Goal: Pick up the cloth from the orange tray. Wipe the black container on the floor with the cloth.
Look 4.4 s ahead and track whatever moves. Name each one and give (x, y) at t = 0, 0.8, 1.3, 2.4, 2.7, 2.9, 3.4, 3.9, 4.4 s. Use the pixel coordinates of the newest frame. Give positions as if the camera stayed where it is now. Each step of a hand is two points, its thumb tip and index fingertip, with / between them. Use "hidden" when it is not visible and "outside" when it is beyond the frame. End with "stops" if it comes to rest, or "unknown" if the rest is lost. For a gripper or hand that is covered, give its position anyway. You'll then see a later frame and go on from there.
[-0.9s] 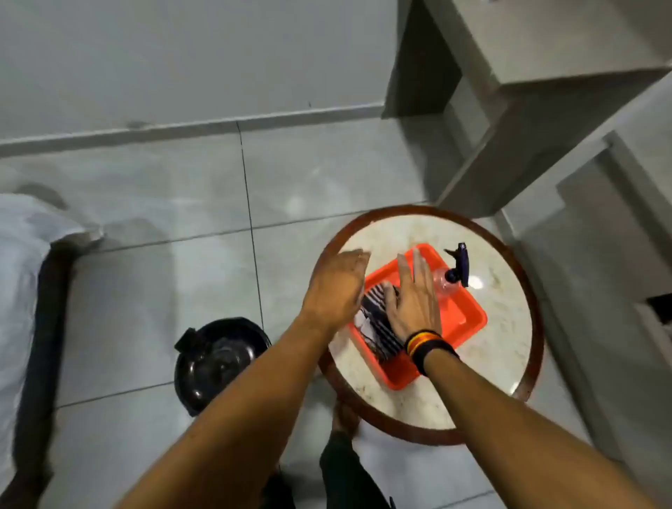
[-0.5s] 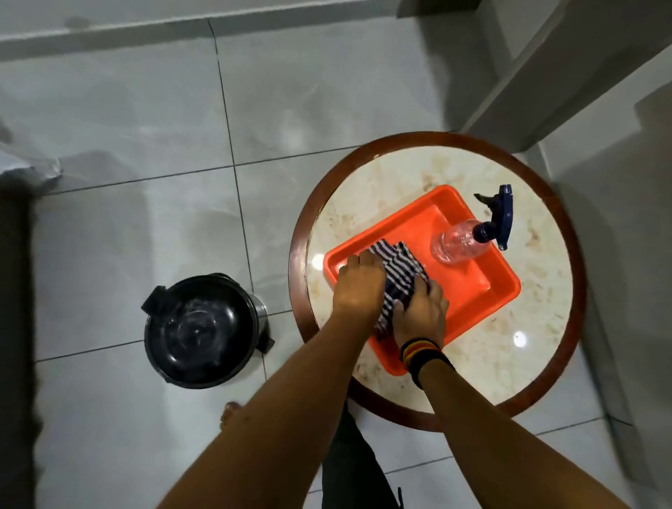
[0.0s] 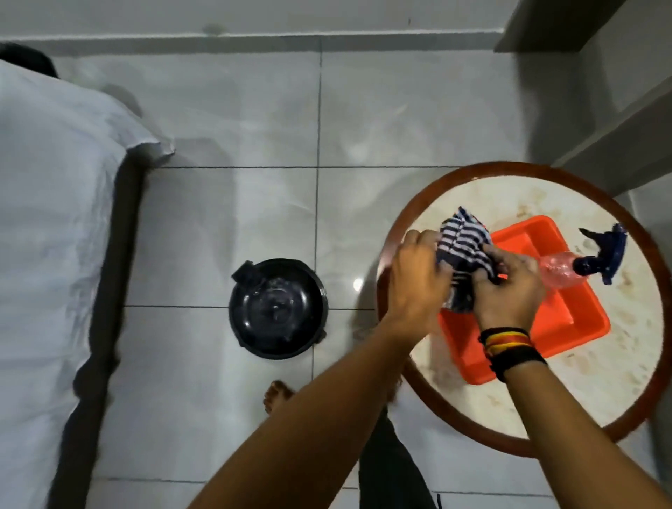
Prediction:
black and white striped cloth: (463, 257) (263, 310) (284, 305) (250, 285) (269, 293) (267, 285) (285, 317) (271, 319) (265, 294)
left hand: (438, 262)/(438, 238) (280, 346)/(231, 310) (284, 341)/(235, 304) (283, 341)/(232, 305) (283, 340)/(233, 305) (284, 341)/(235, 304) (230, 328)/(243, 264) (251, 340)/(241, 278) (249, 341)/(240, 281)
right hand: (483, 272)/(485, 248) (263, 314)/(271, 286) (279, 311)/(277, 288) (238, 285)/(238, 266) (268, 298)/(260, 279) (257, 292)/(257, 270) (284, 329)/(277, 308) (266, 340)/(253, 315) (251, 304)/(252, 281)

